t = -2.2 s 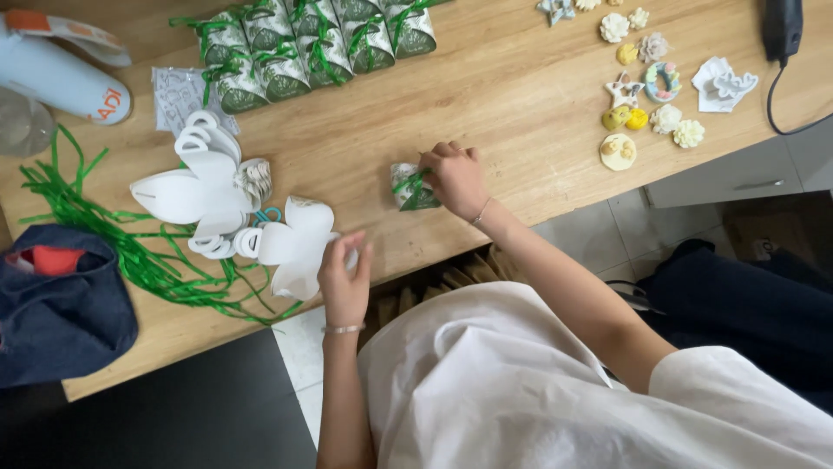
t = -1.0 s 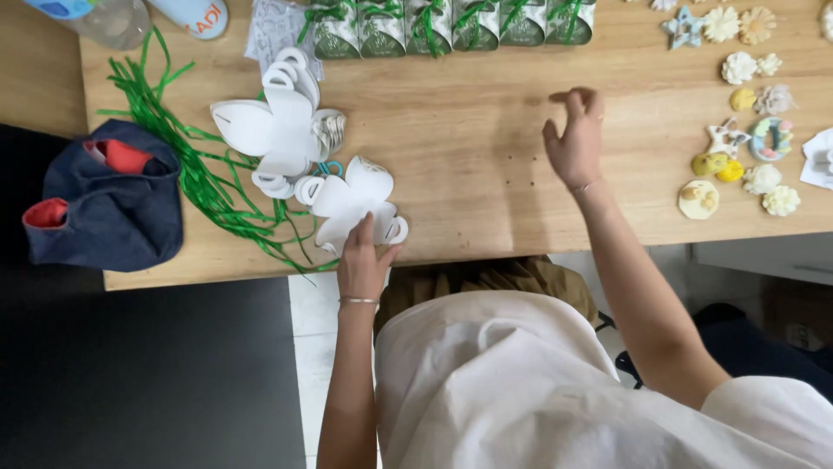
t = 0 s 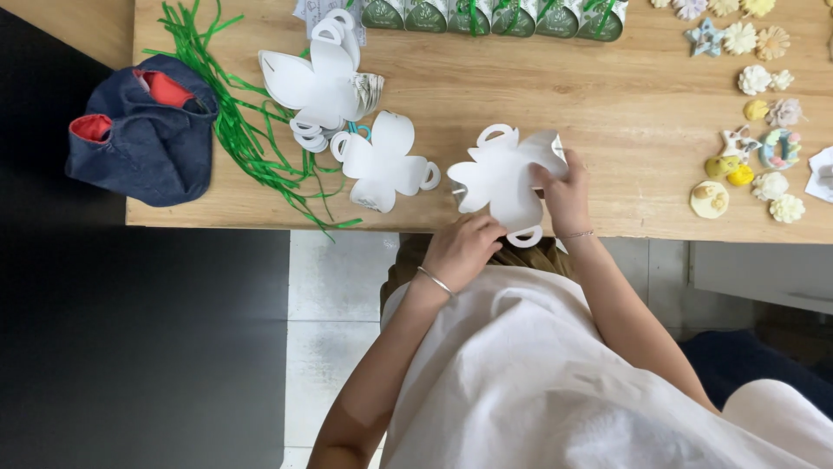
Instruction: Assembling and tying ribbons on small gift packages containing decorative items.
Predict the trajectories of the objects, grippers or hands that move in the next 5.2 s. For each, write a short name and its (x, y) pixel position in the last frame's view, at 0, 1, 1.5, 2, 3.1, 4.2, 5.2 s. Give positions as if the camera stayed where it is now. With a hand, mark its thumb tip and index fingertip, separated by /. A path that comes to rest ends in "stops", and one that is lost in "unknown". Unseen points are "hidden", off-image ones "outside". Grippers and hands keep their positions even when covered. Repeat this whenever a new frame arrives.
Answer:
petal-flap foldable paper box: (506, 179) (512, 158) stops
small clear bag with printed label: hidden hidden hidden outside (499, 121) (500, 224) (489, 160)
left hand: (493, 245)/(504, 230) (320, 24)/(307, 9) outside outside (489, 138)/(492, 130) (494, 188)/(498, 157) (509, 180)/(508, 168)
right hand: (536, 165)/(541, 151) (557, 165)/(574, 138) (552, 180)/(552, 168) (559, 159)/(557, 148) (484, 187)/(490, 145) (509, 187)/(517, 179) (504, 180)/(500, 167)

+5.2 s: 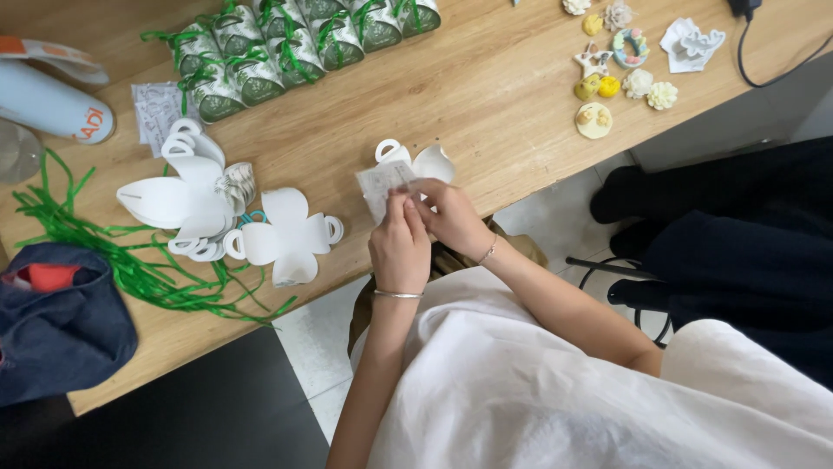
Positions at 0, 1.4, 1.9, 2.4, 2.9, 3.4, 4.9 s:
small clear bag with printed label: (388, 189) (408, 195) (420, 176) (411, 179) (388, 191) stops
white flower ornament: (575, 5) outside (535, 18) (485, 73) (474, 81) (450, 89) (403, 176)
left hand: (413, 202)/(408, 190) (429, 213)/(392, 161) (439, 193)/(404, 140) (434, 193)/(387, 141) (415, 205)/(358, 153) (413, 206)/(354, 155) (360, 195)/(347, 182)
right hand: (413, 199)/(404, 189) outside (531, 23)/outside (514, 66)/(488, 56) (506, 66)/(465, 62) (472, 106)/(462, 69) (423, 180)/(402, 152)

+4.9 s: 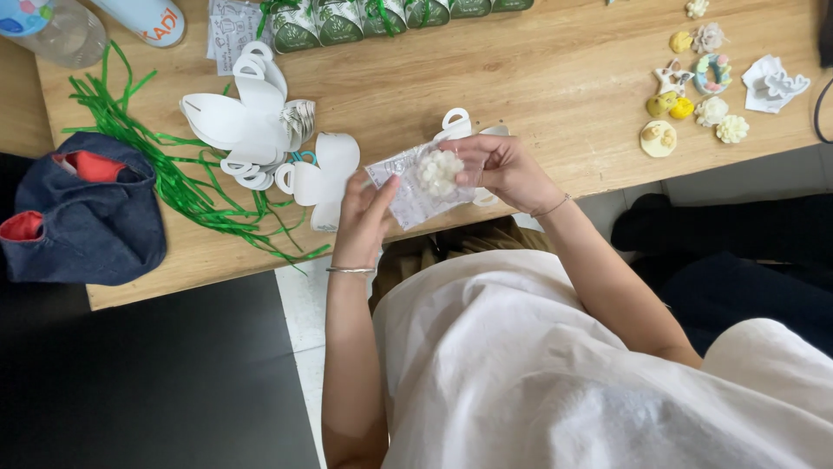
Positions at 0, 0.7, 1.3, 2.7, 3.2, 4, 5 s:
small clear bag with printed label: (419, 184) (427, 170) (454, 184) (450, 159) (460, 171) (448, 181) (462, 179)
white flower ornament: (439, 172) (409, 177) (452, 213) (458, 172) (470, 187) hidden (471, 177)
left hand: (393, 183)/(380, 165) (429, 173)/(423, 154) (441, 181)/(441, 163) (449, 179)/(413, 131) (465, 201)/(449, 148) (460, 192)/(443, 157) (424, 170)/(423, 173)
right hand: (460, 180)/(444, 148) (458, 181)/(441, 163) (470, 200)/(474, 180) (490, 140)/(487, 137) (494, 139)/(495, 113) (454, 215)/(453, 146) (475, 171)/(476, 156)

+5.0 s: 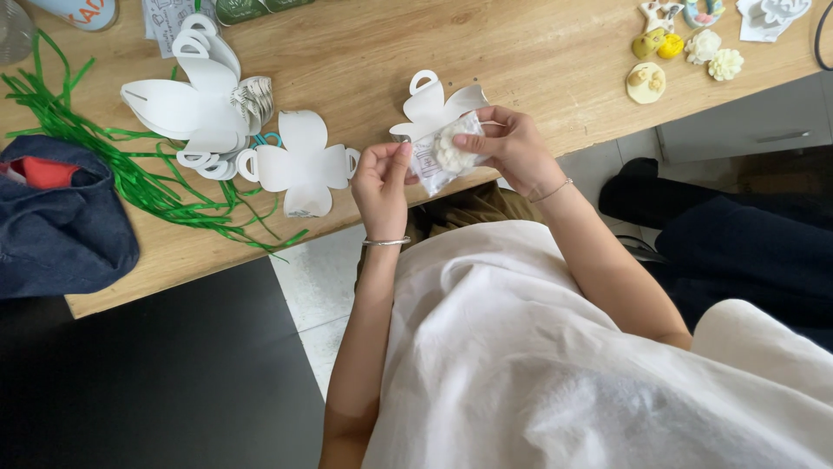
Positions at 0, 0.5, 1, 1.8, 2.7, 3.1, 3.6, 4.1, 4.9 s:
petal-flap foldable paper box: (436, 112) (436, 112) (437, 143) (457, 139) (436, 142) (431, 141) (444, 134) stops
left hand: (404, 147)/(403, 149) (437, 139)/(393, 80) (440, 158)/(417, 105) (449, 139)/(428, 102) (429, 148)/(409, 114) (431, 157)/(412, 130) (447, 152)/(431, 115) (451, 147)/(432, 109) (441, 137)/(432, 136)
right hand: (458, 144)/(458, 127) (449, 132)/(452, 111) (431, 148)/(419, 127) (478, 193)/(459, 167) (449, 130)/(443, 128) (442, 136)/(438, 131) (448, 131)/(440, 103) (453, 132)/(449, 121) (462, 130)/(459, 105)

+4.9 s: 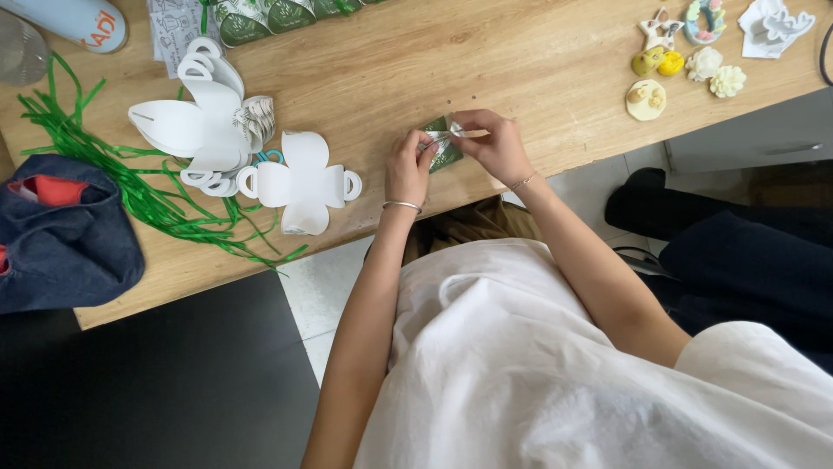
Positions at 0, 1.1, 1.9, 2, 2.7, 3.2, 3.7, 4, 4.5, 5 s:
petal-flap foldable paper box: (441, 143) (435, 147) (410, 151) (408, 151) (415, 157) (418, 153) (418, 153) (418, 153) (419, 155) (425, 154)
green ribbon strand: hidden hidden hidden hidden (152, 211) (266, 186) (451, 188) (444, 204) (481, 197) (429, 157)
left hand: (437, 145)/(428, 144) (429, 152)/(425, 147) (371, 188)/(365, 177) (283, 188)/(280, 178) (174, 190)/(164, 192) (348, 196)/(344, 190) (392, 211)/(388, 202) (418, 216)/(432, 206) (407, 182)/(403, 157) (420, 151)/(424, 139)
right hand: (457, 138)/(454, 115) (439, 152)/(438, 136) (415, 152)/(412, 147) (416, 155)/(409, 146) (414, 153)/(424, 145) (365, 178)/(356, 167) (482, 169)/(471, 163) (438, 217)/(429, 186) (468, 173)/(464, 171) (434, 150)/(434, 152)

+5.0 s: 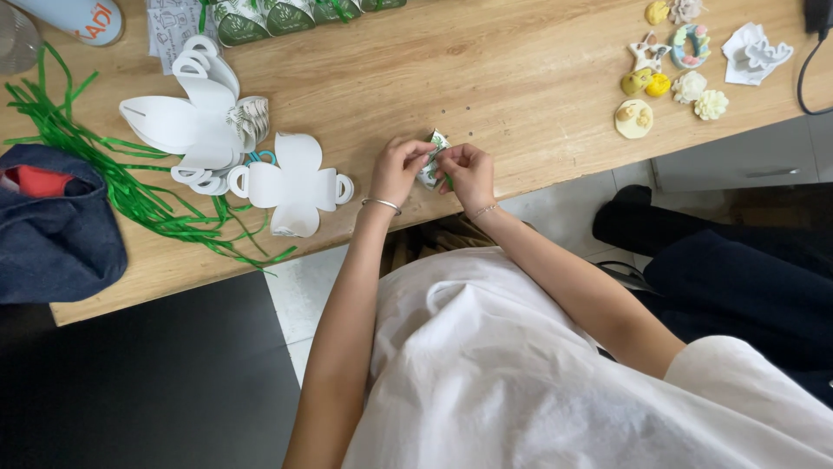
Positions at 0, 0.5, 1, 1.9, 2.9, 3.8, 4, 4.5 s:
green ribbon strand: (436, 164) (449, 171) (422, 160) (427, 153) (449, 128) (448, 148) (449, 145) (440, 150)
left hand: (427, 157)/(432, 146) (424, 155)/(421, 151) (344, 139)/(347, 140) (350, 137)/(354, 137) (445, 137)/(438, 131) (445, 140)/(435, 139) (440, 141)/(444, 149) (386, 141)/(378, 146)
right hand: (441, 157)/(441, 159) (440, 161)/(443, 158) (494, 173)/(487, 169) (493, 168)/(499, 171) (458, 132)/(458, 118) (456, 140)/(461, 138) (456, 148)/(465, 143) (497, 147)/(497, 154)

